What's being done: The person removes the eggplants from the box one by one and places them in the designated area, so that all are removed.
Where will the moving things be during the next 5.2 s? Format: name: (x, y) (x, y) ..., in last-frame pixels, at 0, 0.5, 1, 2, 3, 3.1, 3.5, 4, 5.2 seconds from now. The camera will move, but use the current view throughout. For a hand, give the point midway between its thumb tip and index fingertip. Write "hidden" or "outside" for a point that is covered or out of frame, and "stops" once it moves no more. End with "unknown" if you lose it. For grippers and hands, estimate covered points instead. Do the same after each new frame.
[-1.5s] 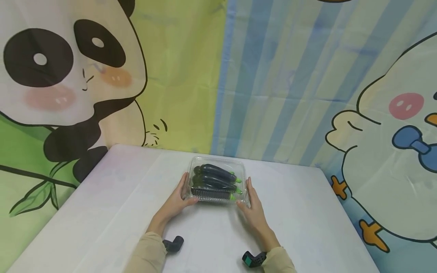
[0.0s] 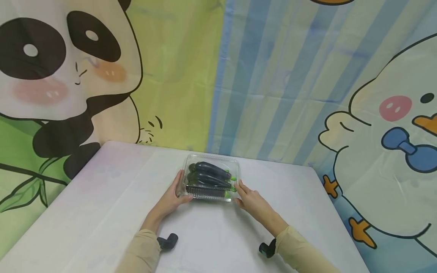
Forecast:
right hand: (233, 193) (235, 192) (236, 189) (239, 191) (231, 200) (231, 200) (225, 201) (214, 198) (202, 195)

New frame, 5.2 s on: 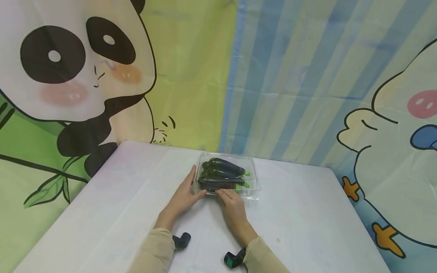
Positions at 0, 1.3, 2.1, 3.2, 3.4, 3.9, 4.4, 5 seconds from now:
left hand: (199, 179) (199, 180) (199, 179) (200, 170) (200, 165) (200, 151) (203, 137) (204, 129)

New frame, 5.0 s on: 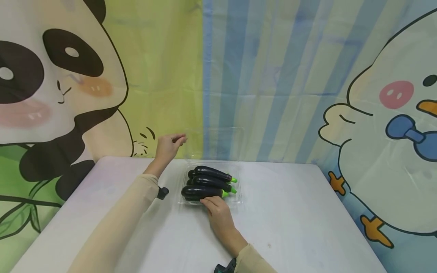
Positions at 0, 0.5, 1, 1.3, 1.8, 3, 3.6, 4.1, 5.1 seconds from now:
left hand: (184, 137) (184, 135) (184, 134) (179, 136) (175, 165) (184, 191) stops
right hand: (200, 204) (200, 203) (200, 203) (201, 202) (202, 203) (201, 204) (202, 205) (218, 185) (227, 180)

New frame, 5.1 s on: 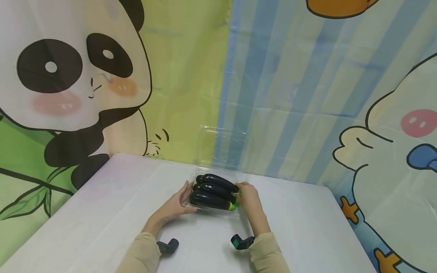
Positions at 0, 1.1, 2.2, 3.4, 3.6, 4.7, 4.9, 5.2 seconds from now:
dark purple eggplant: (221, 182) (221, 183) (219, 180) (269, 182) (271, 186) (268, 191) stops
right hand: (234, 190) (235, 191) (235, 186) (287, 188) (290, 191) (286, 196) stops

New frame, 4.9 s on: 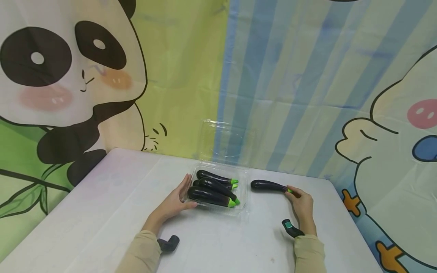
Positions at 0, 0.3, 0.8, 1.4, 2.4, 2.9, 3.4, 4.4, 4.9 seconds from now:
dark purple eggplant: (210, 196) (210, 196) (210, 196) (210, 196) (209, 195) (209, 196) (207, 196) (215, 188) (236, 179)
right hand: (287, 190) (286, 191) (287, 190) (264, 180) (225, 203) (224, 203) (223, 202) (232, 195) (252, 188)

